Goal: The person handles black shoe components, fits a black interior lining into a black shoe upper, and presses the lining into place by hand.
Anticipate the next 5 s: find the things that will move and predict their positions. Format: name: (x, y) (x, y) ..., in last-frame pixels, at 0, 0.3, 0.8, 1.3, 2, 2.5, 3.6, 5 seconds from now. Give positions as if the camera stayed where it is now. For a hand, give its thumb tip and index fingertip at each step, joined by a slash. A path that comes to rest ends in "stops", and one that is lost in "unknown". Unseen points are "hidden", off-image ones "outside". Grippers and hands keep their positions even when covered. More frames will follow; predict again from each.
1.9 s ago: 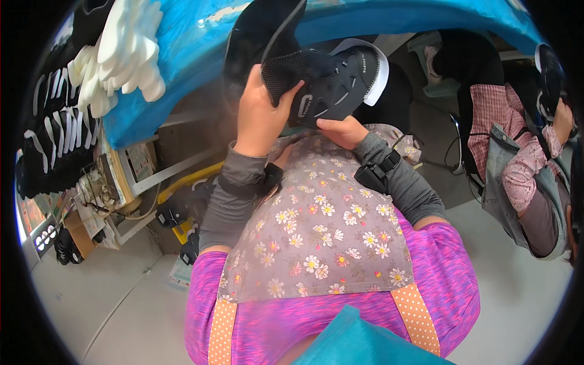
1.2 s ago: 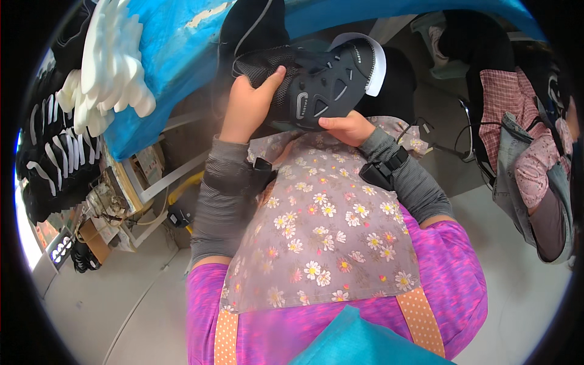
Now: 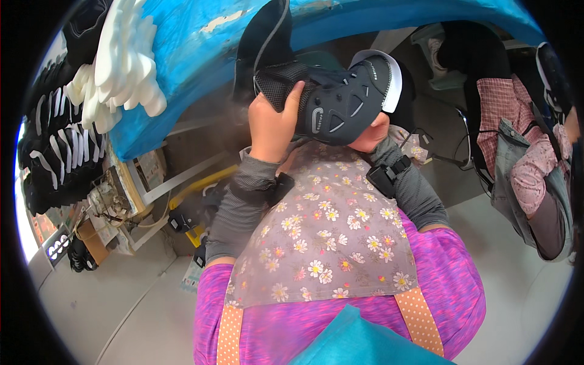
left hand: (301, 89)/(290, 93) (305, 88)/(296, 86) (301, 86)/(298, 88) (294, 77)/(280, 89) (278, 89)/(287, 72) (288, 81)/(284, 81) (284, 73)/(275, 93) (296, 91)/(277, 93)
right hand: (374, 122)/(339, 94) (362, 120)/(337, 101) (346, 122)/(325, 101) (341, 128)/(323, 107) (345, 127)/(325, 105) (343, 127)/(321, 105) (343, 126)/(321, 109) (347, 124)/(328, 113)

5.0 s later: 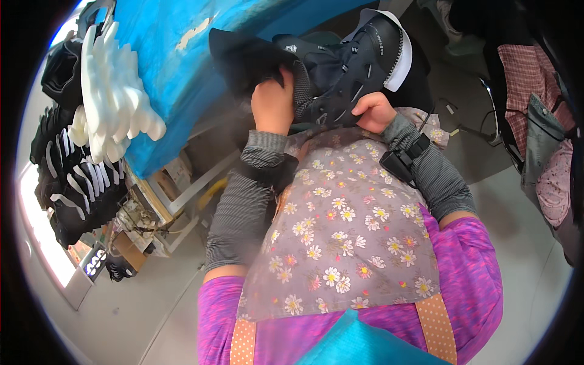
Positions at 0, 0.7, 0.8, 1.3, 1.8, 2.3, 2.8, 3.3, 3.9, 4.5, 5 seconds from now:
left hand: (298, 81)/(279, 85) (288, 86)/(279, 89) (284, 81)/(278, 93) (288, 95)/(287, 77) (278, 91)/(277, 72) (285, 89)/(289, 72) (276, 88)/(282, 67) (286, 85)/(291, 62) (285, 70)/(277, 80) (291, 76)/(289, 66) (283, 78)/(283, 66)
right hand: (359, 108)/(337, 99) (359, 121)/(342, 108) (360, 123)/(342, 106) (358, 119)/(344, 112) (356, 119)/(343, 112) (355, 114)/(339, 106) (357, 114)/(330, 97) (357, 115)/(337, 108) (361, 105)/(334, 95) (365, 92)/(339, 85) (344, 102)/(331, 87)

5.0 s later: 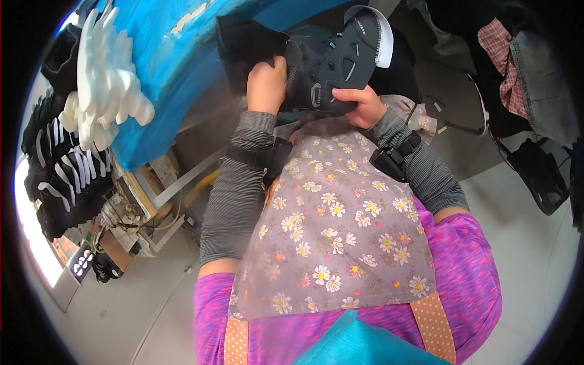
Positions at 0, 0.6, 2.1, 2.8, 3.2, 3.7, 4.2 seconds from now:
black shoe upper with lining: (315, 69) (315, 67) (287, 73) (288, 79) (295, 71) (304, 70) (303, 75)
left hand: (275, 67)/(276, 56) (282, 62)/(280, 57) (255, 128)/(253, 121) (282, 120)/(277, 108) (264, 56)/(254, 64) (292, 33)/(280, 48) (287, 37)/(274, 54)
right hand: (336, 90)/(323, 76) (345, 90)/(325, 83) (345, 91)/(333, 72) (351, 89)/(330, 78) (337, 87)/(320, 66) (330, 82)/(312, 67) (331, 86)/(314, 71)

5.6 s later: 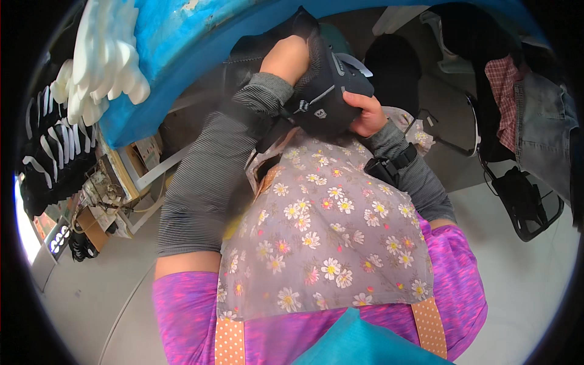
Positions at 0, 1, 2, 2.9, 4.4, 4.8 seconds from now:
left hand: (306, 49)/(299, 54) (307, 52)/(302, 53) (306, 46)/(298, 52) (300, 48)/(295, 53) (306, 62)/(308, 62) (304, 55)/(304, 58)
right hand: (347, 93)/(329, 83) (346, 92)/(328, 83) (348, 87)/(330, 78) (345, 90)/(327, 84) (344, 85)/(326, 79) (353, 81)/(332, 77)

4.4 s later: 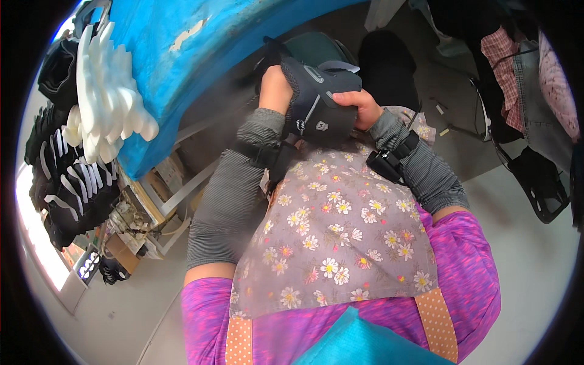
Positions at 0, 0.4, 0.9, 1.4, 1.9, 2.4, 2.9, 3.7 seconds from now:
black shoe upper with lining: (313, 99) (318, 95) (315, 93) (293, 90) (296, 94) (295, 89) (307, 91) (310, 95)
left hand: (297, 77)/(299, 76) (294, 70)/(294, 73) (289, 68)/(290, 72) (259, 64)/(254, 65) (268, 112)/(271, 110) (252, 86)/(243, 83) (266, 47)/(263, 58) (272, 48)/(268, 58)
right hand: (333, 95)/(316, 92) (342, 89)/(322, 88) (352, 83)/(323, 84) (330, 108)/(320, 89) (335, 102)/(324, 87) (330, 105)/(319, 87) (325, 102)/(313, 84) (330, 105)/(315, 88)

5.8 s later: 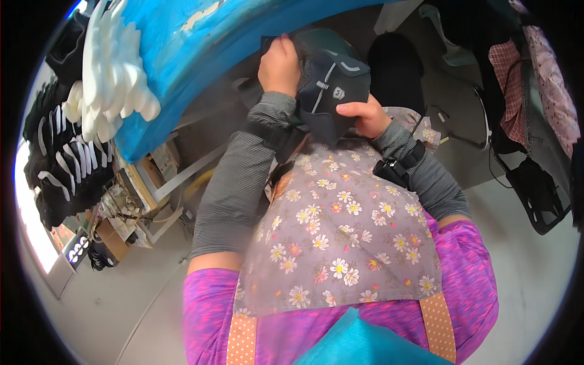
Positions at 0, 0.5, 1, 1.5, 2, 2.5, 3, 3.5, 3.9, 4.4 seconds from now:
black shoe upper with lining: (324, 87) (324, 87) (328, 83) (324, 87) (326, 86) (328, 87) (325, 84) (308, 77) (311, 86) (316, 82)
left hand: (286, 37)/(287, 45) (290, 37)/(288, 45) (287, 34)/(288, 43) (291, 35)/(293, 42) (284, 36)/(288, 47) (288, 39)/(291, 47) (283, 47)/(284, 58) (267, 41)/(267, 42) (280, 100)/(281, 102) (265, 61)/(265, 63)
right hand: (340, 108)/(326, 92) (344, 106)/(330, 90) (347, 101)/(333, 84) (344, 105)/(329, 88) (348, 101)/(333, 84) (356, 102)/(333, 92) (340, 119)/(333, 102) (348, 104)/(334, 82) (362, 105)/(346, 87) (353, 108)/(339, 85)

